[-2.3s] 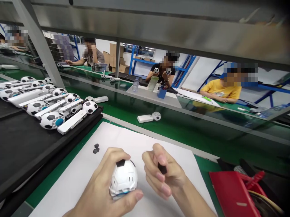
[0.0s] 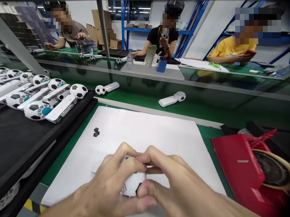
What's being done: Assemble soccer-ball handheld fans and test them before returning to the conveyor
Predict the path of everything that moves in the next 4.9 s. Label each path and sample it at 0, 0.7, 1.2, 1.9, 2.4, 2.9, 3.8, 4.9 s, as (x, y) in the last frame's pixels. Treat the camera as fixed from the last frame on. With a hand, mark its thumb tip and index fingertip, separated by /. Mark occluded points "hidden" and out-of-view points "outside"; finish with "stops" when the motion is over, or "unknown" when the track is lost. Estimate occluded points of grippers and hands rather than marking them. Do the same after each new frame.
soccer-ball handheld fan: (132, 182) (114, 160) (117, 156) (121, 150) (125, 142) (128, 138) (133, 141) (141, 155)
black pentagon patch: (96, 130) (96, 130) (94, 128) (115, 123) hidden hidden hidden (137, 161)
left hand: (153, 196)/(148, 170) (117, 169)/(105, 145) unknown
right hand: (145, 186)/(141, 177) (123, 129)/(118, 128) (92, 128)/(94, 127) (119, 121)/(110, 124) (127, 141)/(112, 140) (129, 139)/(116, 140) (126, 151)/(129, 133) (133, 165)/(128, 146)

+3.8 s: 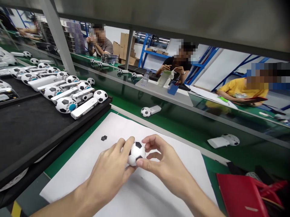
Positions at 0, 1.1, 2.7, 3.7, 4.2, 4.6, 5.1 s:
soccer-ball handheld fan: (135, 154) (140, 171) hidden (127, 158) stops
soccer-ball handheld fan: (223, 142) (223, 142) (269, 156) outside hidden hidden hidden
soccer-ball handheld fan: (151, 111) (151, 111) (151, 111) (151, 111) (223, 119) (148, 131) (150, 127)
left hand: (129, 159)/(133, 141) (154, 188)/(144, 157) unknown
right hand: (137, 161)/(141, 145) (140, 178)/(136, 158) (255, 139)/(259, 141) unknown

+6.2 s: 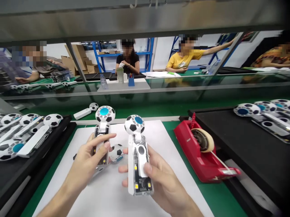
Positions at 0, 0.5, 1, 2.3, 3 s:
soccer-ball handheld fan: (138, 157) (123, 154) (124, 151) (118, 143) (111, 165)
soccer-ball handheld fan: (103, 137) (76, 153) (85, 154) hidden hidden
left hand: (110, 141)/(112, 135) (82, 159)/(85, 150) (89, 160)/(93, 153) (119, 172)/(117, 144) (135, 191)/(130, 175)
right hand: (142, 166)/(131, 147) (120, 170)/(124, 137) (117, 168)/(130, 135) (101, 146)/(101, 138) (77, 136)/(88, 145)

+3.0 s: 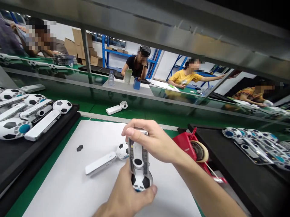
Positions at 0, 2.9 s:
soccer-ball handheld fan: (139, 162) (143, 184)
left hand: (155, 188)/(146, 173) (129, 188)/(128, 158)
right hand: (122, 131)/(124, 140) outside/(145, 181)

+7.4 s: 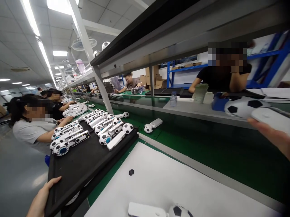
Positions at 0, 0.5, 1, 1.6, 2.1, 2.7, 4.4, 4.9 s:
soccer-ball handheld fan: hidden outside outside outside outside (249, 129) (233, 142) (289, 148)
soccer-ball handheld fan: (153, 125) (153, 125) (161, 128) (155, 132) (173, 121) (172, 129) (181, 145) (124, 129)

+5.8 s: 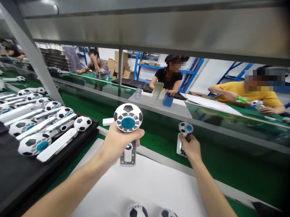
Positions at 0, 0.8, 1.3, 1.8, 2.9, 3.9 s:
soccer-ball handheld fan: (169, 213) (169, 213) (169, 213) (169, 213) (169, 213) outside
soccer-ball handheld fan: (184, 139) (198, 148) stops
soccer-ball handheld fan: (128, 134) (131, 135) (136, 137) (170, 127) (170, 134) (190, 152)
soccer-ball handheld fan: (109, 122) (109, 122) (109, 122) (134, 127) (131, 113) (124, 103)
left hand: (145, 129)/(139, 136) (145, 133)/(139, 136) (146, 124)/(144, 125) (129, 131)/(127, 124) (135, 120)/(136, 111) (127, 123)/(133, 102)
right hand: (180, 133)/(182, 134) (132, 160)/(131, 156) (134, 160)/(131, 147) (174, 128)/(168, 131) (174, 135)/(174, 135) outside

